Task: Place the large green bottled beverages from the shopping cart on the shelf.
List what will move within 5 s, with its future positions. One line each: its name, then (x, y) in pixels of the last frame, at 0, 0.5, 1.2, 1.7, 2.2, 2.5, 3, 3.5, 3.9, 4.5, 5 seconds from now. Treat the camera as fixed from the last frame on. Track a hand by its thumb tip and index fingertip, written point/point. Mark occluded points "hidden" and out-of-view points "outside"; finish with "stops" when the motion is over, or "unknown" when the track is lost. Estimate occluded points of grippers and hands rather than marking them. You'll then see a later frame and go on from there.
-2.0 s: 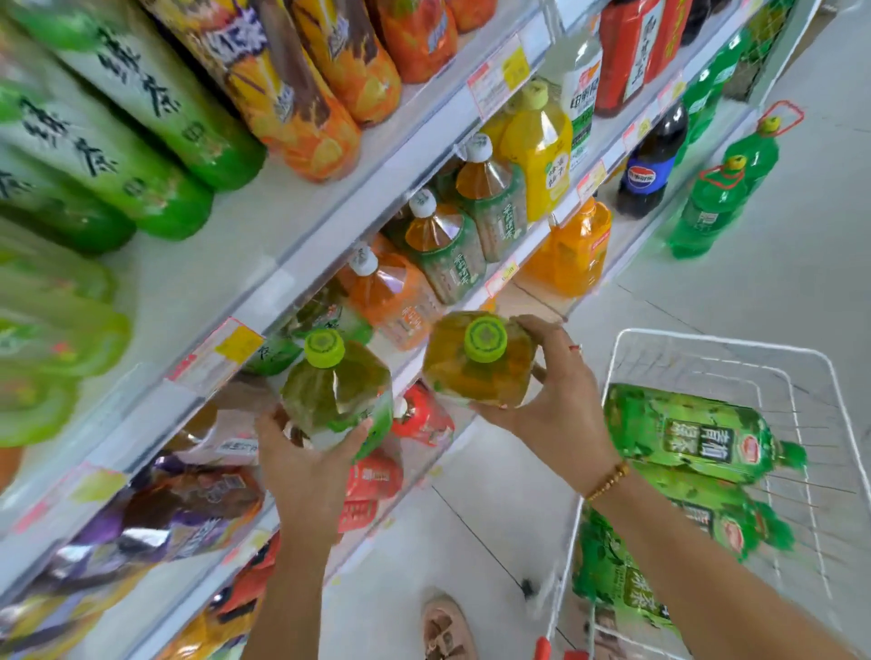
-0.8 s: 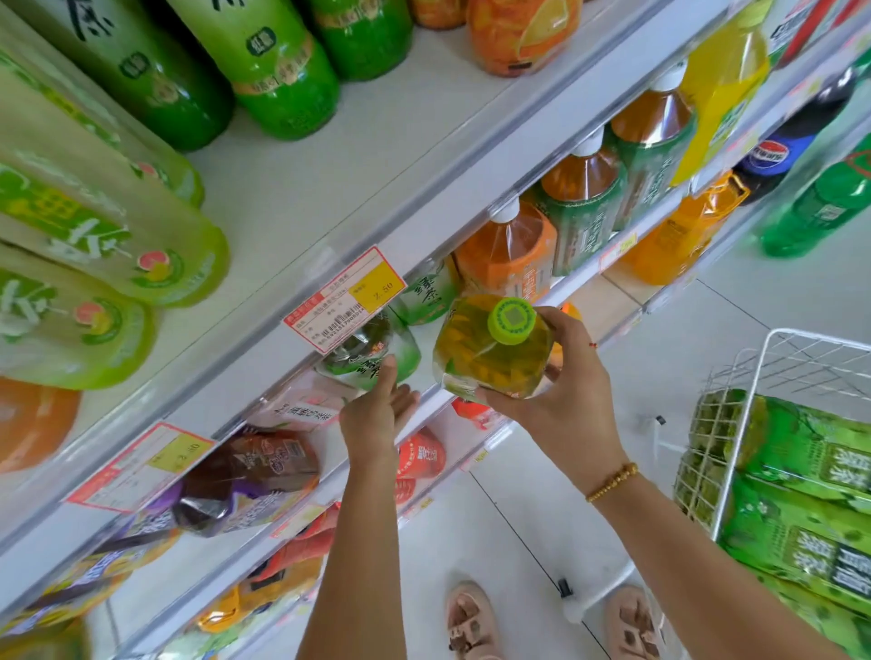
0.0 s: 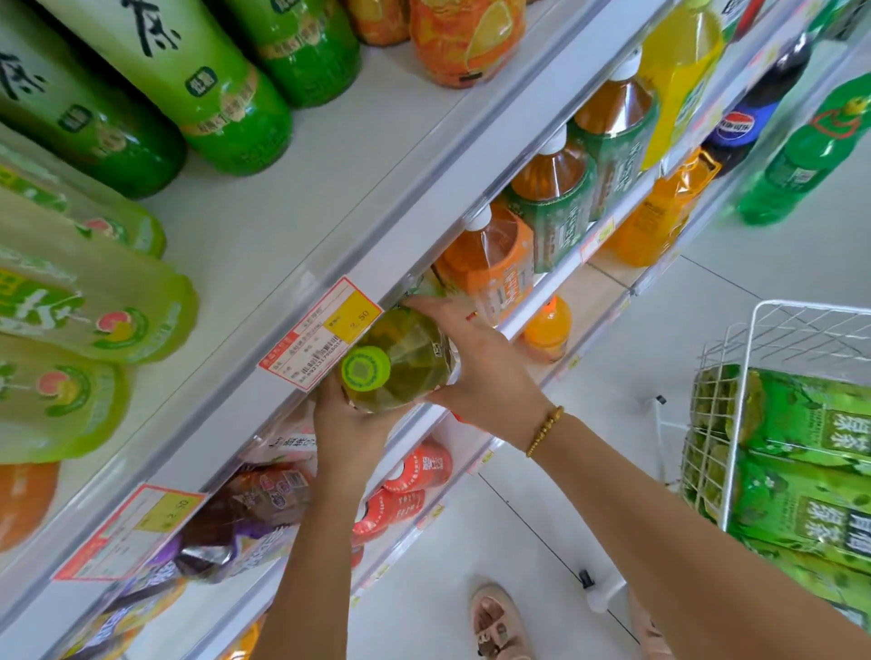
green tea bottle with lime cap: (399, 358) (415, 332) (430, 318) stops
white wire shopping cart with red handle: (792, 463) (792, 463) (792, 463) (825, 498) (817, 574) outside outside outside outside outside outside
left hand: (422, 391)/(367, 356) (443, 360)/(380, 344) (652, 472)/(638, 511) outside outside outside outside outside outside outside outside
right hand: (407, 388)/(405, 301) (472, 361)/(473, 326) (749, 468)/(754, 459) outside outside outside outside outside outside outside outside

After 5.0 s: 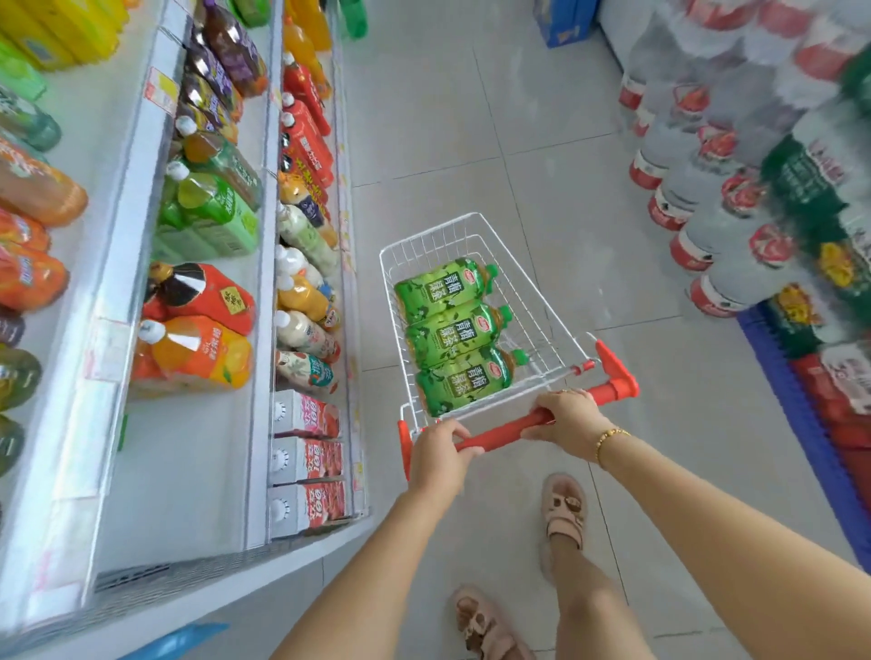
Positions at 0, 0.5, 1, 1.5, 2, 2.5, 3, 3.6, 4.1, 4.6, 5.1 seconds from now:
white wire shopping cart with red handle: (483, 327) (497, 373) stops
green plum tea bottle: (442, 288) (442, 288) (468, 290) (457, 289) (392, 240) (180, 399) (154, 495) (139, 499) (103, 529) (69, 558) (65, 555)
green plum tea bottle: (456, 335) (456, 335) (478, 336) (471, 329) (431, 299) (239, 313) (166, 425) (146, 442) (109, 466) (76, 488) (73, 491)
left hand: (481, 446)/(469, 435) (460, 335)/(452, 322) (462, 328)/(449, 310) (453, 330)/(448, 307) (410, 285)/(375, 258) (242, 430)/(168, 425) (178, 476)/(117, 533) (155, 504)/(126, 529) (103, 534)/(91, 570) (100, 536)/(105, 567) (73, 545)/(76, 579)
right hand: (518, 431)/(534, 421) (519, 360)/(533, 353) (484, 364)/(513, 367) (473, 366)/(514, 353) (430, 337)/(458, 298) (269, 356)/(268, 291) (191, 448)/(167, 400) (142, 444)/(120, 400) (123, 460)/(109, 436) (112, 475)/(91, 450) (114, 479)/(104, 469)

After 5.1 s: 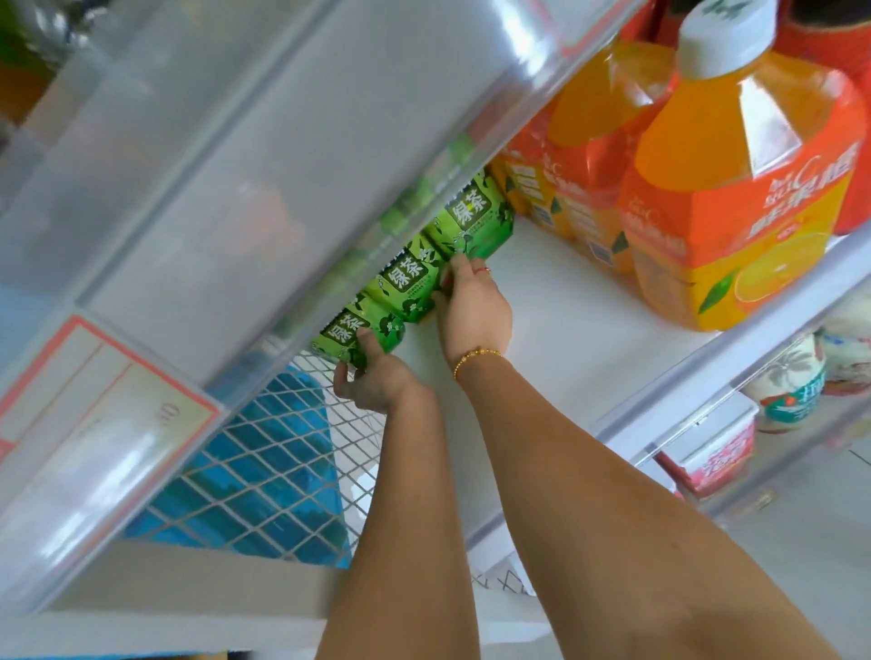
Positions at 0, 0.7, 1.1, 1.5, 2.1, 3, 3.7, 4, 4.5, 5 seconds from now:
green plum tea bottle: (354, 331) (369, 338) (382, 343) (382, 343) (382, 343) (382, 343) (382, 343) hidden hidden hidden
green plum tea bottle: (406, 275) (425, 278) (439, 281) (439, 281) (439, 281) (439, 281) (439, 281) hidden hidden hidden
green plum tea bottle: hidden hidden hidden hidden hidden hidden hidden (854, 656) (409, 415) (416, 405)
green plum tea bottle: outside outside outside outside outside outside outside outside (570, 385) (498, 329)
left hand: (364, 328)/(349, 359) (510, 402)/(520, 462) unknown
right hand: (442, 296)/(445, 276) (486, 316)/(517, 342) unknown

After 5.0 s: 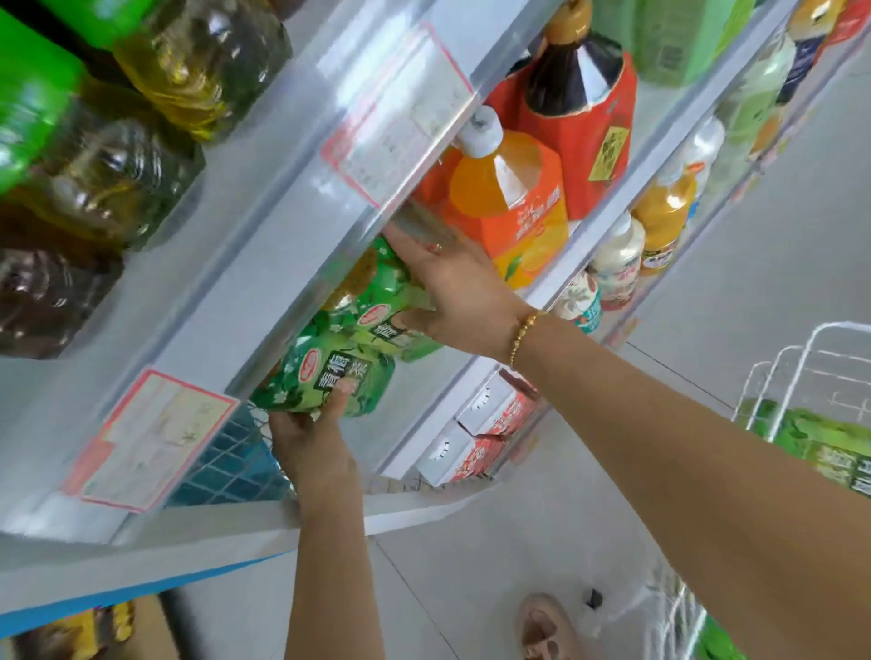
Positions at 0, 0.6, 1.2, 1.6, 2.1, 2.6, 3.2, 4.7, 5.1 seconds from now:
green plum tea bottle: (327, 374) (334, 334) (332, 294) stops
green plum tea bottle: (381, 306) (389, 276) (380, 236) (383, 240) (383, 240) (383, 240) (383, 240) (383, 240) hidden
green plum tea bottle: (802, 558) (802, 558) (802, 558) (802, 558) (802, 558) (792, 554) (826, 525) (355, 387) (346, 370)
green plum tea bottle: (746, 633) (746, 633) (746, 633) (746, 633) (746, 633) (722, 623) (763, 617) (500, 315) (430, 282)
left hand: (348, 381)/(300, 363) (341, 347)/(303, 347) (322, 292)/(303, 306) (398, 341)/(404, 348) outside (841, 620)/(825, 513) (867, 605)/(831, 494) (417, 452)/(321, 405) (404, 403)/(325, 379)
right hand: (392, 314)/(380, 207) (416, 343)/(393, 281) (402, 297)/(389, 238) (424, 291)/(435, 297) outside outside outside (475, 408)/(556, 309) (439, 354)/(464, 251)

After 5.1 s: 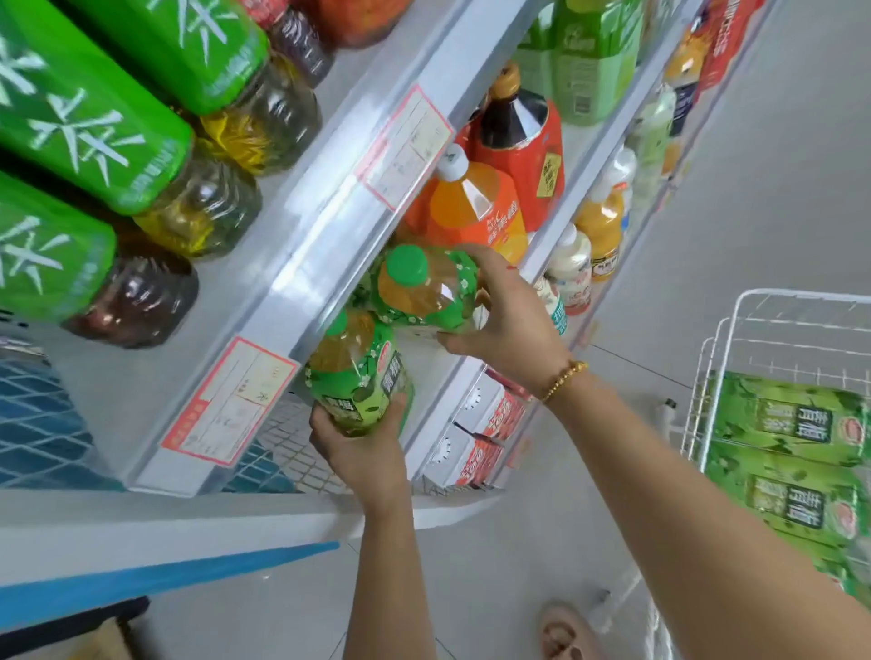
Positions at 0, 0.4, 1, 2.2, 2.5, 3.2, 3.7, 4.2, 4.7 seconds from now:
green plum tea bottle: (357, 374) (356, 375) (352, 371) (309, 383) (296, 375) stops
green plum tea bottle: (422, 288) (395, 309) (391, 302) (392, 267) (391, 265) (392, 267) (406, 264) stops
green plum tea bottle: (792, 419) (792, 419) (792, 419) (792, 419) (792, 419) (792, 419) (792, 419) (792, 419) (772, 428)
left hand: (412, 394)/(338, 385) (395, 391)/(337, 379) (374, 390)/(328, 389) (347, 363)/(302, 405) (323, 355)/(298, 392) (357, 397)/(299, 376) (455, 374)/(475, 406) (826, 431)/(815, 407) (804, 447)/(795, 389)
right hand: (440, 339)/(450, 253) (404, 302)/(387, 239) (403, 329)/(408, 253) (418, 354)/(396, 306) (424, 356)/(399, 307) (408, 358)/(399, 306) (512, 358)/(547, 381) outside (829, 505)/(826, 516)

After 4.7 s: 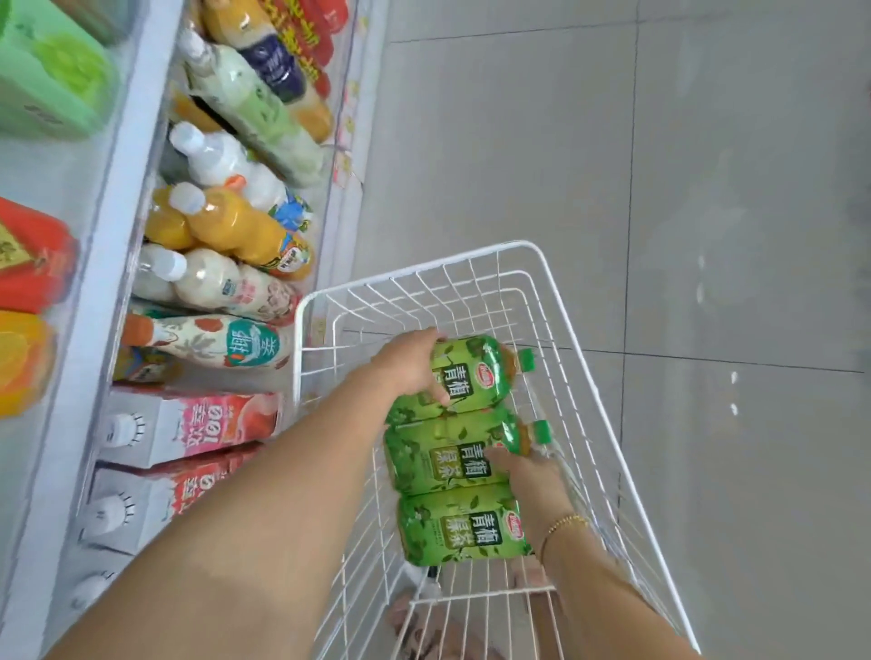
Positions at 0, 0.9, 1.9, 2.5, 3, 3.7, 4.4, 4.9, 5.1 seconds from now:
green plum tea bottle: (456, 377) (423, 348) (160, 418) outside outside outside outside outside outside
green plum tea bottle: (456, 452) (428, 440) (349, 409) outside outside outside outside outside outside
left hand: (448, 406)/(444, 343) (421, 405)/(379, 344) (19, 608)/outside outside outside outside outside outside outside
right hand: (477, 451)/(495, 451) (421, 445)/(472, 440) (271, 470)/(410, 374) outside outside outside outside outside outside

